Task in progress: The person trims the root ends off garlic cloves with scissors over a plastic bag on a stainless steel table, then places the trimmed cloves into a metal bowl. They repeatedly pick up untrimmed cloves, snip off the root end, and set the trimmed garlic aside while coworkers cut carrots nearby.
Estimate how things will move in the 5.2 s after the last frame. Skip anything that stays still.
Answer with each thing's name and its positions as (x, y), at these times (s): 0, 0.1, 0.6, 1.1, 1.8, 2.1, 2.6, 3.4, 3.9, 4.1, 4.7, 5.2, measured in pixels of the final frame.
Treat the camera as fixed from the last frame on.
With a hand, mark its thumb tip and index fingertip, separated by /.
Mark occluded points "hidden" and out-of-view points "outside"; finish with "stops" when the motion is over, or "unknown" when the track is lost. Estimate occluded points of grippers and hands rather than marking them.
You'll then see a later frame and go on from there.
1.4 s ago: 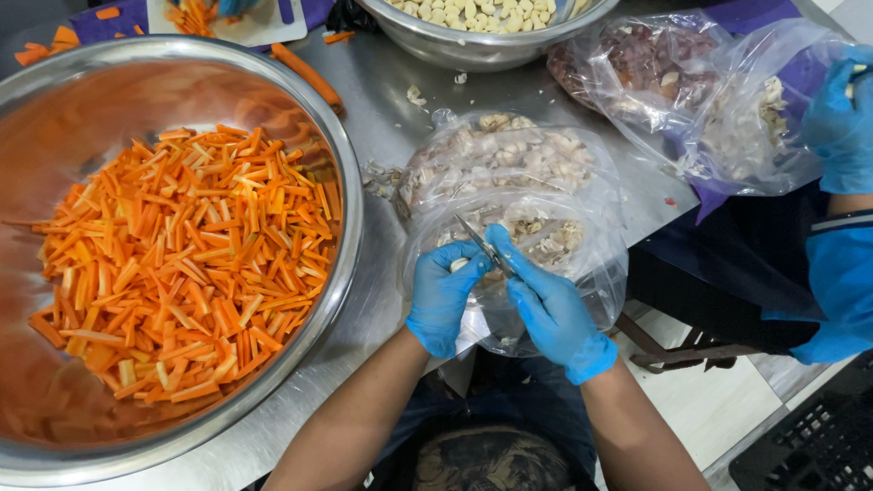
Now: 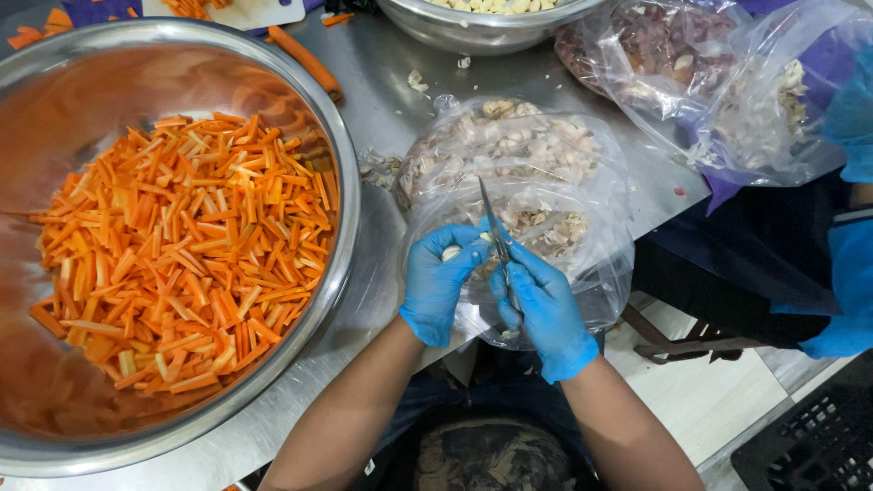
small metal knife: (495, 232) (496, 230) (493, 236) (492, 245) (478, 235) (484, 245) (482, 235) (486, 239) (502, 259) (502, 260) (489, 239) (481, 235)
garlic clove: (484, 237) (484, 236) (481, 234) (479, 236) (474, 246) (475, 246) (477, 236) (481, 257) (489, 250) (488, 251) (477, 245) (483, 251)
left hand: (482, 249)/(483, 238) (482, 248)/(480, 238) (478, 243)/(479, 235) (476, 242)/(481, 237) (472, 242)/(480, 234) (471, 244)/(476, 240) (477, 242)/(478, 232) (484, 252)/(486, 253) (488, 263)/(487, 256) (488, 261)/(484, 259) (482, 251)/(485, 249) (484, 257)/(486, 257)
right hand: (512, 268)/(497, 235) (512, 267)/(497, 235) (506, 274)/(496, 226) (501, 278)/(494, 228) (497, 273)/(489, 232) (505, 276)/(492, 242) (498, 274)/(493, 232) (517, 280)/(506, 221) (519, 288)/(499, 239) (516, 289)/(499, 241) (505, 276)/(495, 235) (506, 275)/(496, 225)

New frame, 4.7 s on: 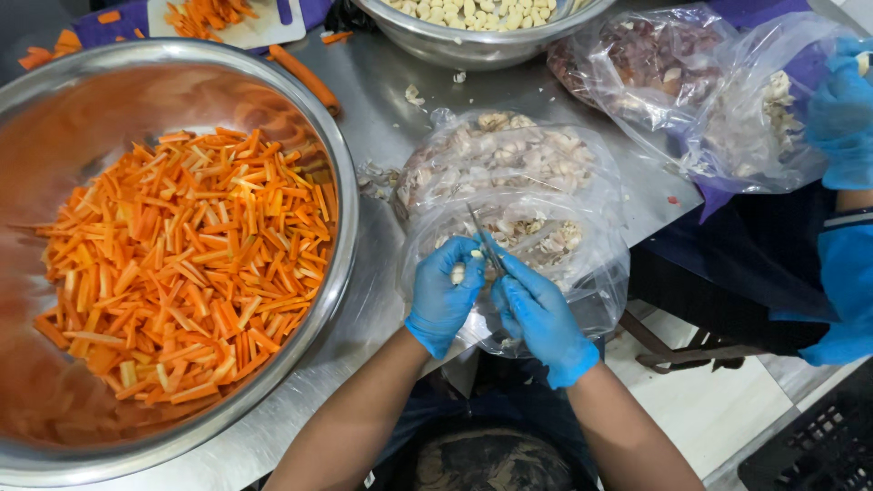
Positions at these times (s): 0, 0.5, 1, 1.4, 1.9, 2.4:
small metal knife: (488, 248) (480, 244) (509, 238) (499, 243) (534, 257) (530, 279)
garlic clove: (476, 254) (482, 260) (491, 253) (490, 252) (502, 261) (511, 276)
left hand: (482, 260)/(484, 258) (483, 266)/(485, 266) (481, 260)/(491, 258) (484, 260)/(492, 258) (499, 275)/(493, 249) (506, 291)/(505, 287)
right hand: (505, 284)/(493, 244) (505, 283)/(494, 234) (520, 273)/(515, 228) (500, 263)/(509, 250) (514, 271)/(514, 263) (522, 288)/(515, 278)

